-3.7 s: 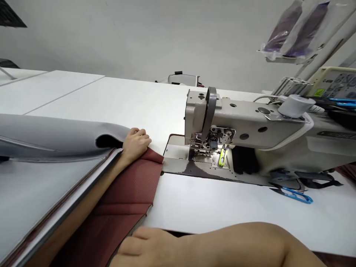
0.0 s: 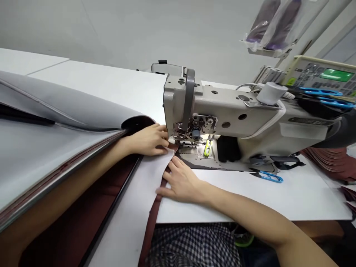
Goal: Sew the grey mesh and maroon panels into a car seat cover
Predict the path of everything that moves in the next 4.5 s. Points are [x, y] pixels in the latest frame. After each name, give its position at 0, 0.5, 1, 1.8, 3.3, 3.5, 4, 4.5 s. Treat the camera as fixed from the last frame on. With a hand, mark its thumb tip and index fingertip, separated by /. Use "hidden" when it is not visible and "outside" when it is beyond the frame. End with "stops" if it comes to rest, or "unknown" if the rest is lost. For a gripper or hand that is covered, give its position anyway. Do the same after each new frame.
grey and maroon seat cover: [107, 152] [90, 147] [99, 144] [104, 145] [91, 160] [92, 162] [103, 155] [114, 156]
grey-backed maroon panel with black edge strip: [133, 208] [141, 191] [145, 186] [145, 186] [143, 207] [144, 209] [147, 200] [155, 193]
right hand: [156, 189]/[160, 174] [165, 185]/[165, 170] [171, 171]/[168, 173] [172, 170]/[168, 173] [156, 224]/[152, 218] [156, 227]/[152, 218] [167, 210]/[161, 204] [228, 158]/[224, 160]

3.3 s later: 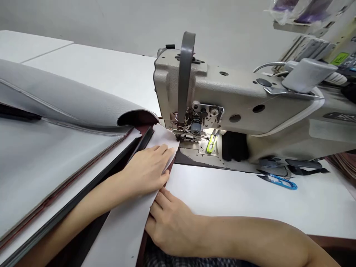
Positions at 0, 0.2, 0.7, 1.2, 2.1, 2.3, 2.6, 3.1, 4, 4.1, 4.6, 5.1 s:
grey and maroon seat cover: [61, 156] [65, 157] [77, 150] [87, 152] [76, 154] [76, 154] [76, 154] [76, 154] [74, 142] [76, 138] [65, 144] [52, 163]
grey-backed maroon panel with black edge strip: [131, 208] [133, 209] [136, 200] [144, 195] [139, 198] [139, 198] [139, 198] [139, 198] [144, 183] [143, 182] [143, 184] [141, 201]
black elastic strap: hidden hidden hidden [226, 145] [240, 151] [195, 180] [184, 198] [185, 198] [171, 141] [172, 141] [171, 139] [168, 134]
left hand: [166, 167]/[172, 155] [163, 166]/[169, 166] [170, 155]/[173, 156] [173, 156]/[178, 151] [215, 164]/[221, 158] [196, 146]/[202, 150] [193, 175]/[193, 176] [191, 179]/[197, 177] [172, 141]/[173, 138] [172, 141]/[172, 139] [169, 145]/[174, 143] [175, 160]/[170, 153]
right hand: [147, 223]/[144, 216] [147, 227]/[144, 216] [160, 209]/[155, 202] [233, 156]/[228, 159] [240, 162]/[231, 153] [200, 216]/[187, 213] [194, 186]/[196, 187] [197, 179]/[201, 185] [178, 165]/[169, 157] [179, 164]/[169, 157] [182, 156]/[171, 155] [172, 199]/[172, 185]

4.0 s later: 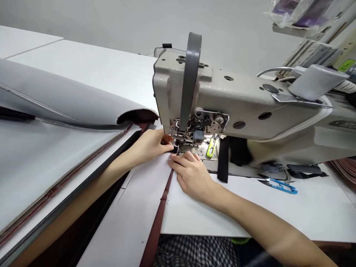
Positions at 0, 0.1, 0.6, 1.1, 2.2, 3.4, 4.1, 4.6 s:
grey and maroon seat cover: [61, 152] [64, 147] [50, 154] [32, 182] [35, 191] [74, 157] [50, 168] [59, 165]
grey-backed maroon panel with black edge strip: [142, 193] [141, 192] [141, 193] [138, 213] [145, 198] [153, 171] [154, 158] [159, 153]
black elastic strap: [171, 147] [172, 146] [171, 145] [168, 140] [168, 140] hidden hidden hidden
left hand: [172, 146]/[173, 143] [172, 145]/[171, 143] [168, 149]/[173, 147] [175, 166]/[169, 158] [159, 190]/[171, 179] [165, 166]/[173, 163] [160, 166]/[174, 156] [164, 170]/[173, 165]
right hand: [178, 171]/[168, 162] [179, 170]/[168, 162] [182, 161]/[170, 161] [173, 209]/[171, 193] [157, 220]/[151, 207] [165, 198]/[162, 194] [171, 170]/[168, 168] [160, 228]/[155, 218]

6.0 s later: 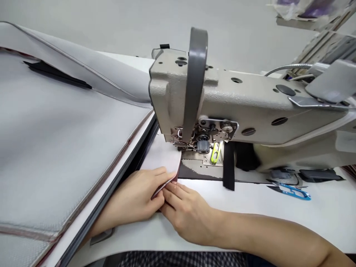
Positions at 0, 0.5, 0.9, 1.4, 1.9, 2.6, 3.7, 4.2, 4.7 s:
grey and maroon seat cover: [64, 137] [70, 132] [94, 135] [35, 169] [35, 169] [35, 169] [62, 139] [65, 130] [50, 116]
grey-backed maroon panel with black edge strip: [161, 152] [162, 151] [160, 151] [163, 155] [163, 155] [163, 155] [161, 147] [161, 144] [160, 134]
black elastic strap: [229, 166] [229, 166] [229, 166] [238, 160] [217, 212] [194, 216] [173, 165] [170, 161] [171, 147]
left hand: [161, 190]/[172, 186] [166, 175]/[172, 177] [191, 178]/[187, 173] [233, 178]/[239, 180] [211, 174]/[213, 170] [191, 205]/[193, 195] [175, 162]/[175, 165] [175, 158]/[173, 159] [176, 147]/[177, 145]
right hand: [166, 209]/[158, 200] [170, 204]/[165, 186] outside [251, 218]/[244, 208] [223, 255]/[213, 256] [207, 204]/[201, 210] [181, 189]/[176, 182] [182, 190]/[174, 183] [180, 178]/[175, 165]

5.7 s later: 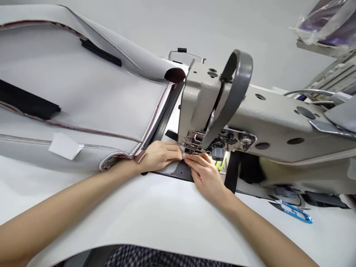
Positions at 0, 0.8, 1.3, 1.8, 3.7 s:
grey and maroon seat cover: [89, 93] [82, 86] [30, 64] [9, 158] hidden
grey-backed maroon panel with black edge strip: [174, 122] [174, 121] [174, 119] [163, 122] [138, 118]
left hand: [179, 158]/[181, 162] [180, 149]/[183, 152] [143, 99]/[140, 97] [60, 141]/[47, 131] unknown
right hand: [195, 167]/[183, 161] [194, 167]/[183, 162] [194, 168]/[182, 163] [188, 185]/[176, 178] [154, 157]/[157, 143]

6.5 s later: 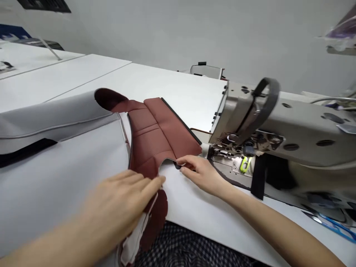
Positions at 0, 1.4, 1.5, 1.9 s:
grey and maroon seat cover: [78, 171] [77, 188] stops
left hand: [145, 191]/[163, 185] [150, 263]/[172, 251] [150, 262]/[172, 251] [160, 246]/[176, 240]
right hand: [181, 167]/[174, 162] [161, 218]/[160, 223] [158, 219]/[164, 220] [164, 212]/[168, 215]

